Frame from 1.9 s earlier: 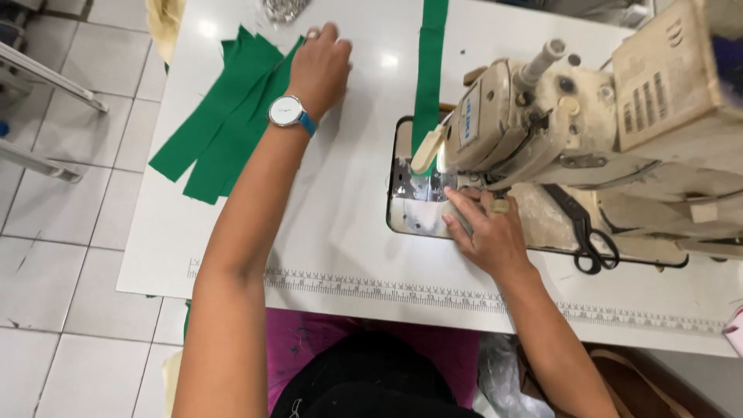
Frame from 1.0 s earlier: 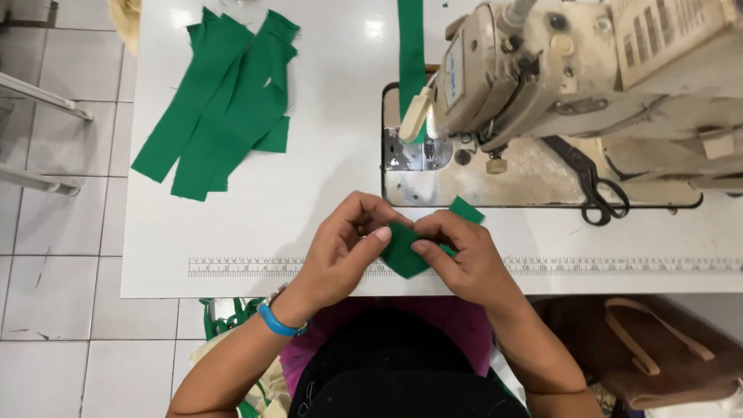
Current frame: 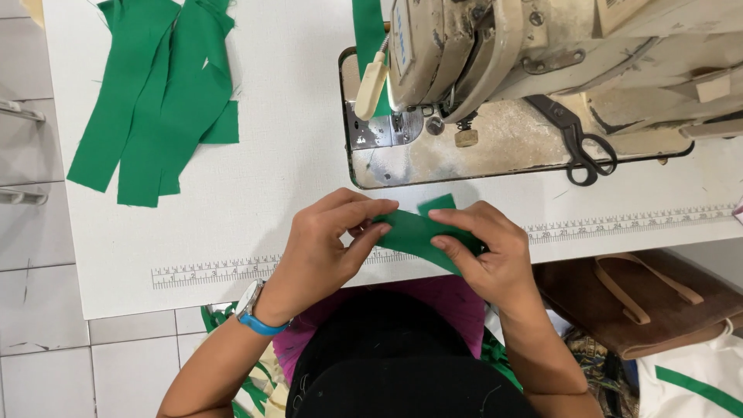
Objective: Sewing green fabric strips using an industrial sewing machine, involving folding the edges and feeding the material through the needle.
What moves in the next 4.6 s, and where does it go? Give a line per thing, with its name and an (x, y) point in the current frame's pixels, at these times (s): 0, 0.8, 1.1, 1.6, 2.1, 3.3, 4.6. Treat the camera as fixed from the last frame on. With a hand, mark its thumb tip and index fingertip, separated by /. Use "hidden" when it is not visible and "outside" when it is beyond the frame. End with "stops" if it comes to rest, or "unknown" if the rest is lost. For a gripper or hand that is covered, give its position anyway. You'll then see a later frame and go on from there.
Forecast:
green fabric strip: (427, 238) (402, 227) (413, 239) (403, 234) (399, 208) (388, 193) (389, 171)
left hand: (386, 223)/(395, 208) (391, 161)/(396, 152) (396, 169)/(396, 170) (403, 180)/(399, 161) (402, 147)/(399, 130) (391, 232)/(395, 257) (416, 229)/(404, 222)
right hand: (432, 234)/(432, 213) (407, 223)/(409, 192) (413, 217)/(407, 192) (429, 167)/(402, 155) (450, 144)/(415, 126) (408, 194)/(394, 197) (407, 191)/(403, 189)

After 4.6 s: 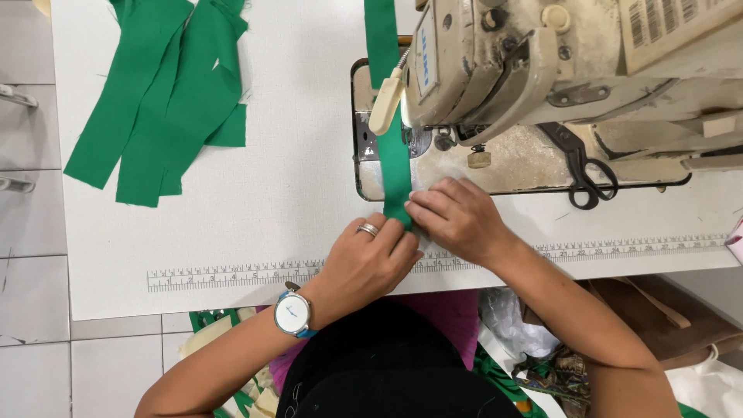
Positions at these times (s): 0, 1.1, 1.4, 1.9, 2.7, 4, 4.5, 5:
green fabric strip: (396, 186) (390, 149) (393, 148) (396, 139) (385, 94) (379, 45) stops
green fabric strip: (201, 100) (201, 100) (201, 100) (201, 100) (201, 100) (201, 91) (398, 255) (417, 262)
left hand: (420, 246)/(407, 238) (397, 205)/(407, 203) (407, 203)/(409, 194) (415, 198)/(416, 200) (401, 182)/(406, 173) (221, 69)/(209, 79) (397, 262)/(402, 244) (401, 238)/(400, 223)
right hand: (412, 207)/(408, 205) (409, 173)/(399, 172) (404, 188)/(400, 190) (421, 192)/(416, 194) (415, 176)/(413, 178) (424, 174)/(418, 151) (405, 217)/(394, 221) (419, 249)/(416, 253)

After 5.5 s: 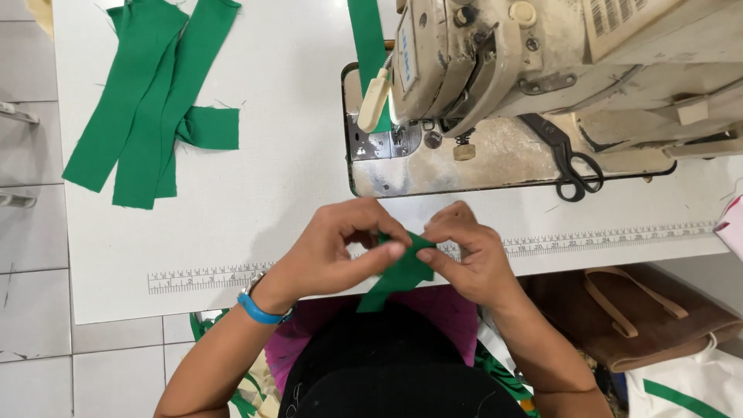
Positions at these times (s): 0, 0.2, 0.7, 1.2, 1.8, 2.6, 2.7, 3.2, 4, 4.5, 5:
green fabric strip: (402, 267) (416, 243) (423, 237) (400, 233) (387, 226) (391, 216) (392, 216) (385, 212) stops
black scissors: (563, 153) (563, 153) (563, 153) (563, 153) (563, 153) (563, 153) (563, 153) (563, 153) (549, 159) (510, 149) (509, 148)
left hand: (402, 248)/(414, 237) (393, 222)/(399, 195) (384, 216)/(393, 206) (388, 166)/(394, 158) (400, 180)/(394, 166) (402, 173)/(401, 144) (403, 171)/(402, 146) (409, 196)/(399, 186) (405, 204)/(398, 171) stops
right hand: (420, 252)/(419, 250) (422, 242)/(424, 215) (424, 225)/(422, 213) (404, 217)/(406, 187) (432, 177)/(399, 162) (453, 153)/(424, 133) (451, 153)/(420, 132) (451, 152)/(424, 135) (482, 144)/(500, 161) (434, 137)/(477, 161) (430, 137)/(467, 148)

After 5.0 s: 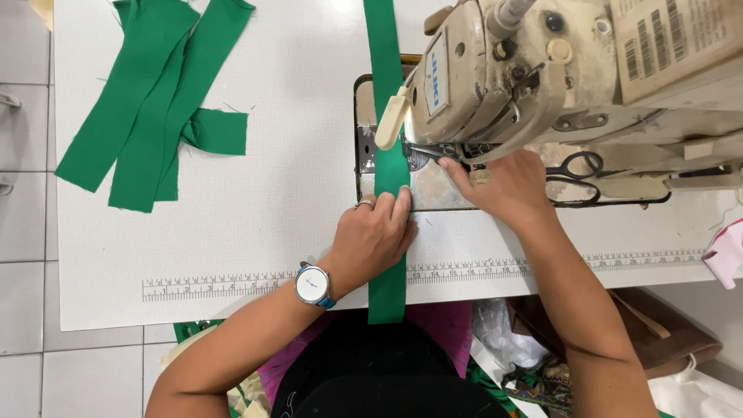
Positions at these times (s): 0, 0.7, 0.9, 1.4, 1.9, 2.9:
black scissors: (520, 172) (518, 177) (520, 171) (512, 175) (510, 184) (550, 193)
left hand: (410, 222)/(406, 187) (410, 224)/(408, 189) (410, 224)/(407, 189) (410, 223)/(404, 189) (409, 223)/(404, 187) (411, 231)/(396, 210)
right hand: (441, 156)/(476, 168) (446, 164)/(477, 173) (440, 158)/(481, 173) (434, 157)/(467, 165) (441, 162)/(472, 182) (492, 166)/(499, 175)

